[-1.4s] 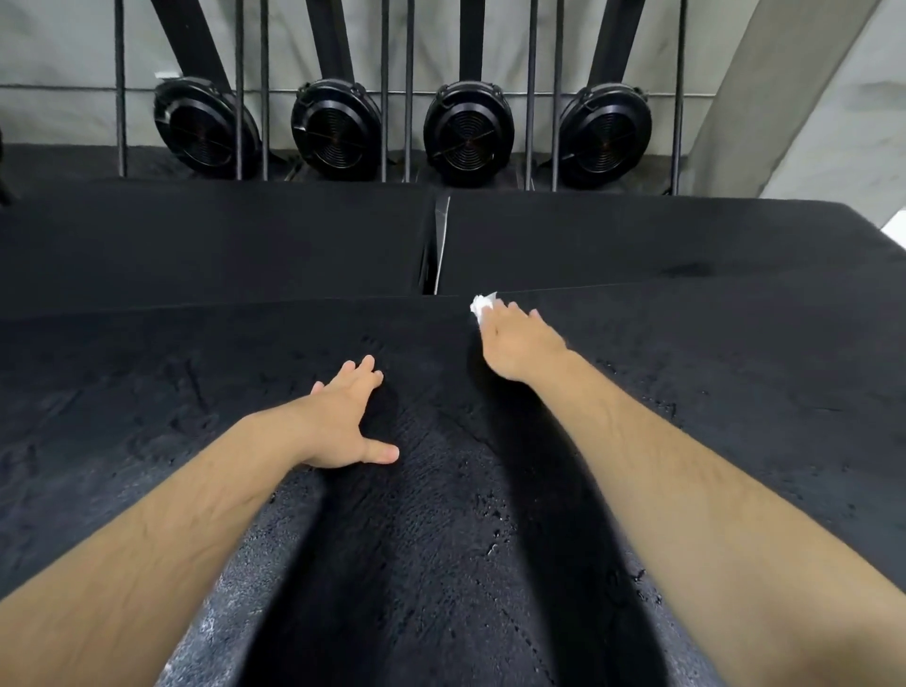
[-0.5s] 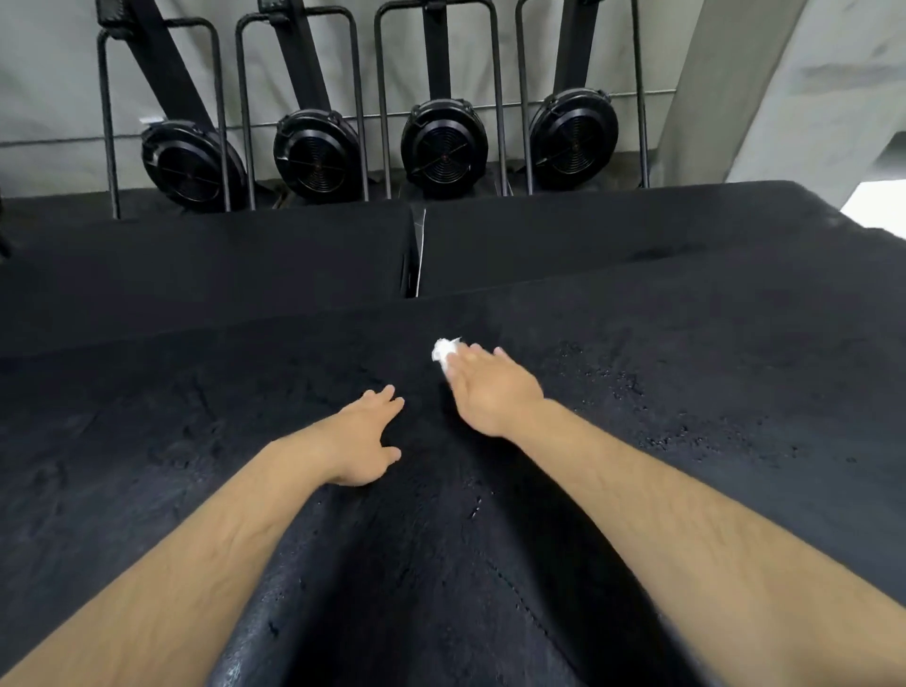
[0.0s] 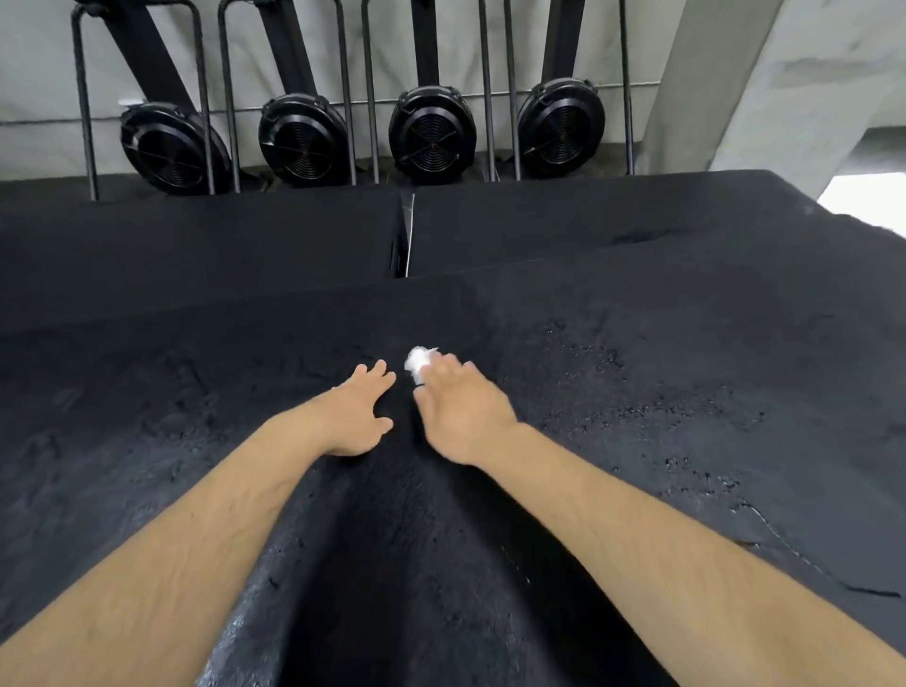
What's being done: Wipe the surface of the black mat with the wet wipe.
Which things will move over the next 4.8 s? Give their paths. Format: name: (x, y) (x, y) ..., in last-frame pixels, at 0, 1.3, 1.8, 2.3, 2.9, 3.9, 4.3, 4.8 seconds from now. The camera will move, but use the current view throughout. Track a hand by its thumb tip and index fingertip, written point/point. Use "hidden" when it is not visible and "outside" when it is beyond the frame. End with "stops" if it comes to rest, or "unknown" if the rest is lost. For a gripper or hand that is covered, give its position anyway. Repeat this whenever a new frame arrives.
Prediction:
white wet wipe: (420, 361) (413, 454) (438, 460) (447, 461) (474, 459) (514, 528) (514, 575) (510, 658)
left hand: (386, 418)/(391, 367) (414, 468)/(408, 415) (418, 471)/(418, 422) (431, 497)/(431, 440) (430, 552)/(435, 491) (446, 620)/(458, 551) (443, 634)/(458, 565) (446, 673)/(468, 601)
right hand: (427, 388)/(420, 364) (444, 453)/(427, 453) (452, 458)/(441, 466) (459, 457)/(449, 455) (501, 460)/(479, 457) (535, 527)/(511, 537) (537, 577)/(511, 585) (531, 654)/(503, 667)

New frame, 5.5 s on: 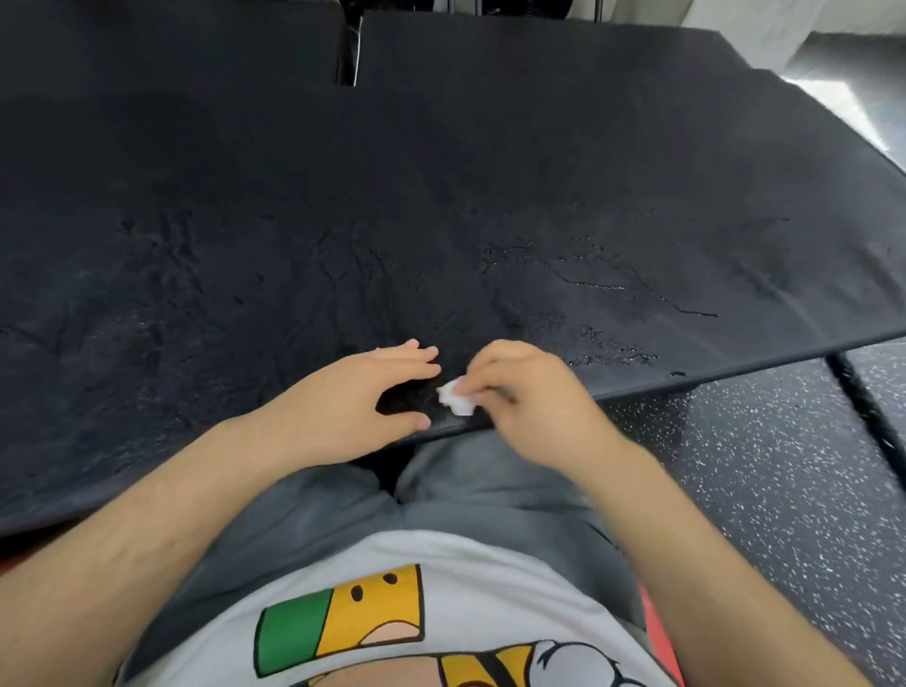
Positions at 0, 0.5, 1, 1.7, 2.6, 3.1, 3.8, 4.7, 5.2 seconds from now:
white wet wipe: (456, 398) (456, 383) (385, 390) (446, 401) (373, 363) (400, 300) (388, 256) (352, 252) (369, 218)
left hand: (427, 415)/(446, 358) (395, 437)/(406, 413) (216, 410)/(240, 378) (367, 405)/(361, 379) (344, 349)/(353, 337) (354, 333)/(346, 289) (362, 313)/(341, 249) (354, 303)/(347, 246) (344, 276)/(345, 230)
right hand: (483, 389)/(461, 393) (478, 379)/(453, 381) (412, 381)/(384, 390) (464, 390)/(442, 401) (394, 367)/(372, 375) (417, 302)/(398, 308) (400, 254)/(385, 260) (363, 250)/(352, 263) (389, 222)/(362, 216)

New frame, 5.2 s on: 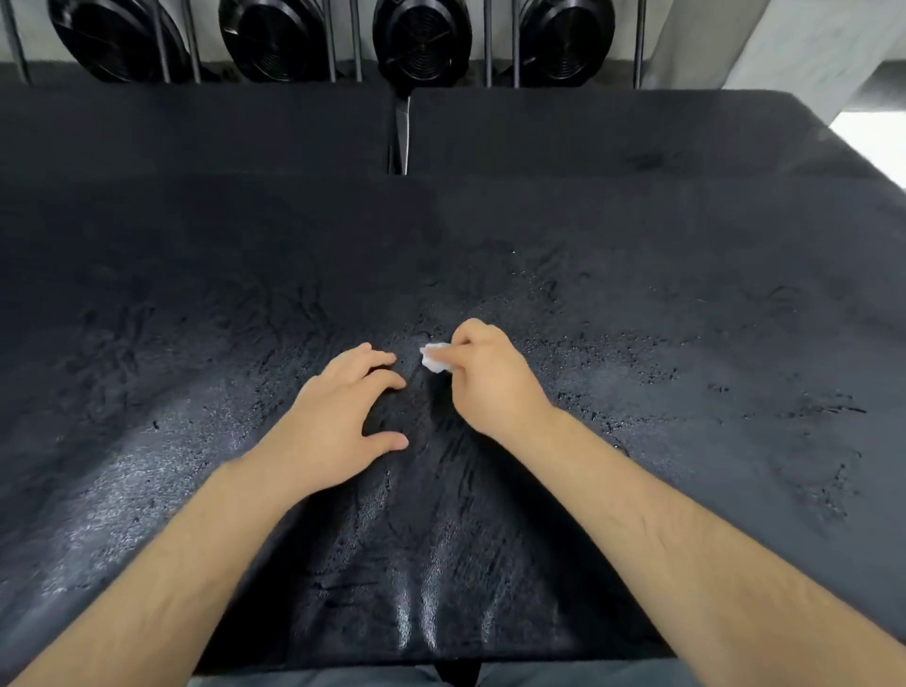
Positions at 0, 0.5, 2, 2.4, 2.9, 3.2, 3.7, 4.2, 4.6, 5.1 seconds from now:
white wet wipe: (435, 357) (417, 355) (423, 297) (447, 254) (404, 263) (432, 238) (435, 230) (431, 238) (426, 213) (432, 180)
left hand: (409, 435)/(408, 375) (408, 437)/(407, 359) (418, 356)/(403, 280) (417, 360)/(395, 268) (410, 336)/(396, 273) (409, 318)/(394, 229) (415, 297)/(406, 216) (413, 307)/(402, 218) stops
right hand: (456, 362)/(426, 353) (430, 360)/(412, 361) (435, 295)/(419, 297) (457, 254)/(453, 262) (412, 258)/(409, 269) (448, 245)/(435, 248) (442, 229)/(441, 228) (439, 236)/(447, 247) (434, 211)/(428, 216) (432, 173)/(436, 182)

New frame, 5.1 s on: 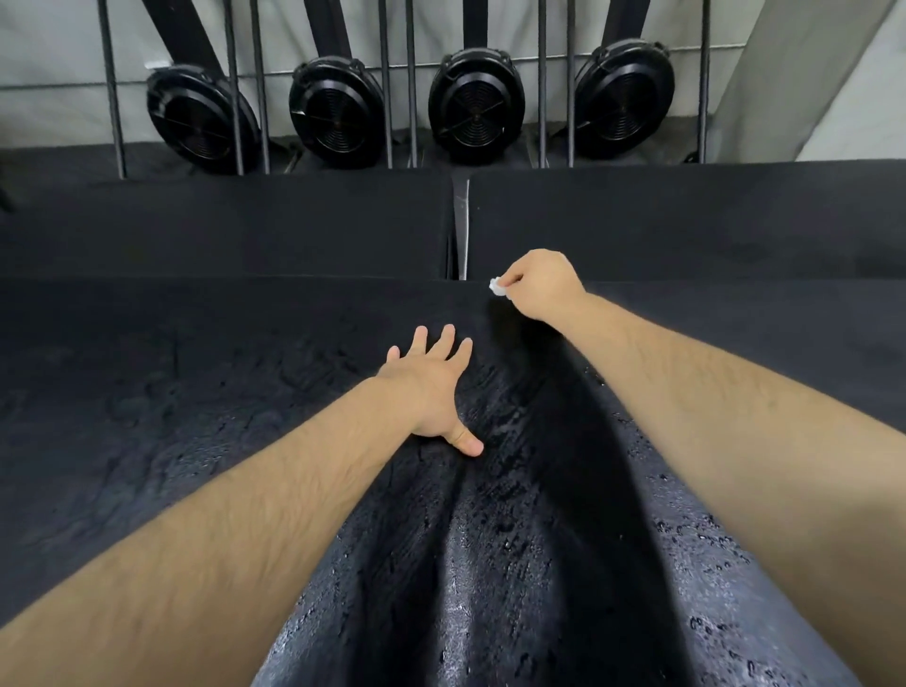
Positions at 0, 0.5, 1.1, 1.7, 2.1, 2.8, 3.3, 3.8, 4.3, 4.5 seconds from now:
white wet wipe: (498, 286) (478, 312) (473, 299) (532, 286) (551, 292) (540, 371) (539, 390) (536, 426) (575, 425) (570, 453)
left hand: (478, 453)/(467, 334) (477, 452)/(468, 335) (476, 453)/(466, 334) (475, 452)/(465, 333) (476, 450)/(489, 341) (516, 454)/(516, 354) (520, 494)/(508, 389) (521, 492)/(509, 388) (522, 505)/(519, 426) (517, 549)/(518, 463)
right hand: (499, 281)/(502, 287) (490, 316)/(486, 322) (495, 307)/(488, 319) (542, 286)/(534, 296) (557, 294)/(551, 297) (558, 370)/(542, 376) (544, 395)/(539, 397) (552, 427)/(533, 433) (584, 430)/(566, 434) (576, 460)/(567, 456)

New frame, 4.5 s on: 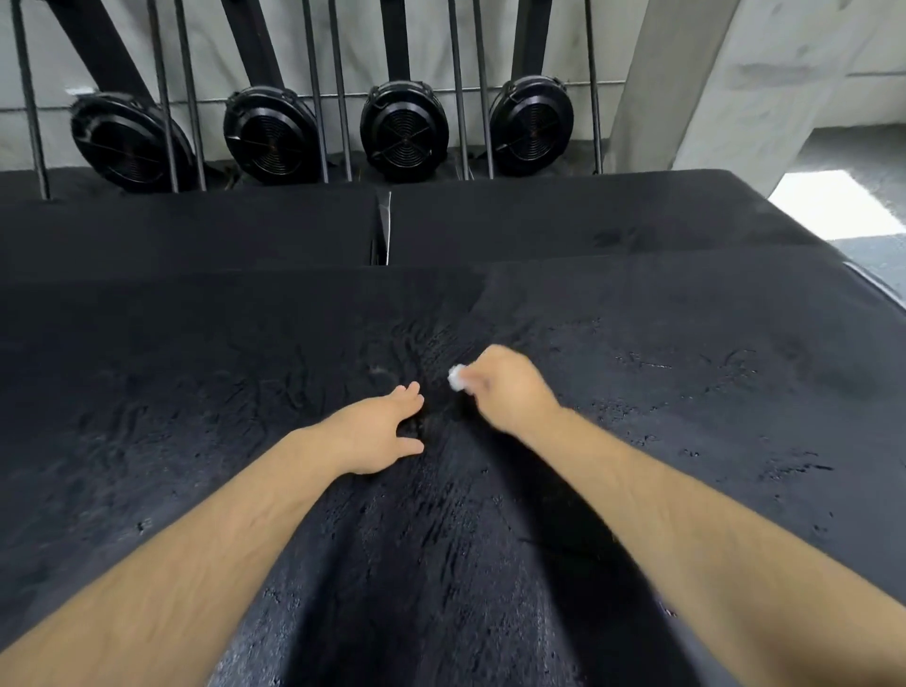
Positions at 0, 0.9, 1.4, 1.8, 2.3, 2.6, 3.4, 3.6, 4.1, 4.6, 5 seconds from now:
white wet wipe: (459, 377) (434, 453) (445, 504) (465, 479) (426, 566) (460, 533) (420, 679) (480, 572) outside outside outside
left hand: (419, 443)/(421, 388) (415, 456)/(420, 395) (410, 518)/(423, 442) (410, 518)/(425, 450) (408, 570)/(421, 501) (405, 574)/(420, 507) (409, 663)/(430, 580) (405, 673)/(428, 587) outside/(436, 616) outside/(431, 643) outside/(460, 627)
right hand: (461, 379)/(458, 382) (444, 456)/(432, 461) (462, 506)/(443, 510) (476, 480)/(461, 486) (439, 575)/(421, 580) (475, 542)/(455, 541) outside (497, 571)/(477, 579) outside outside outside

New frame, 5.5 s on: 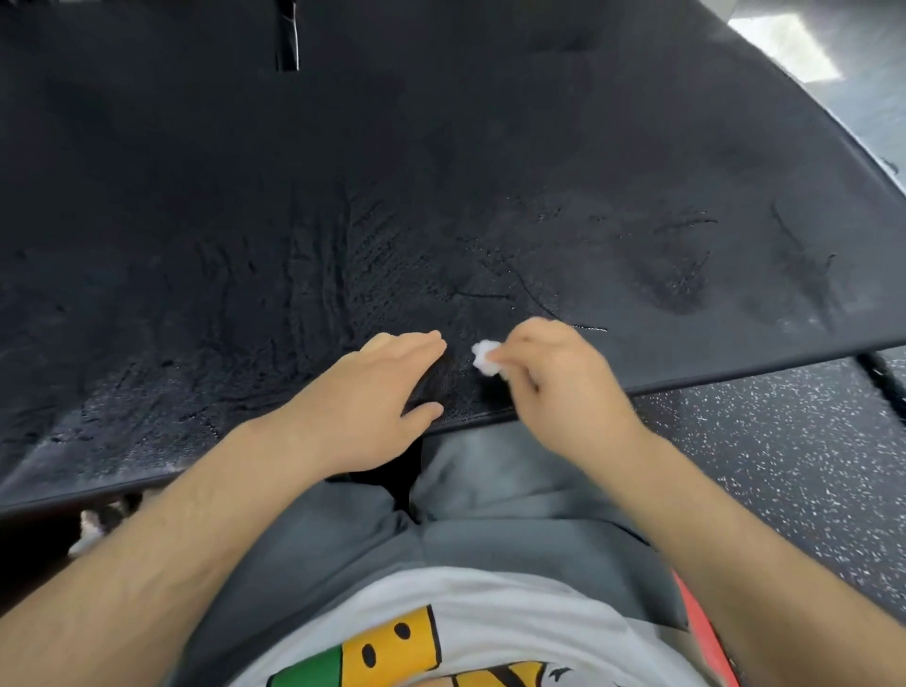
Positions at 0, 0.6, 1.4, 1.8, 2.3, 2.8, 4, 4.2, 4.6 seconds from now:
white wet wipe: (487, 357) (476, 348) (490, 289) (456, 291) (479, 231) (438, 244) (450, 170) (436, 171) (431, 154)
left hand: (442, 401)/(449, 336) (450, 382)/(449, 340) (445, 347)/(425, 269) (442, 332)/(425, 257) (440, 337)/(420, 244) (437, 298)/(417, 219) (424, 234)/(393, 162) stops
right hand: (520, 365)/(493, 365) (470, 392)/(459, 397) (466, 328)/(466, 306) (439, 334)/(438, 311) (460, 254)/(458, 245) (438, 271)/(420, 254) (434, 195)/(434, 190) (434, 185)/(424, 176) (427, 164)/(417, 163)

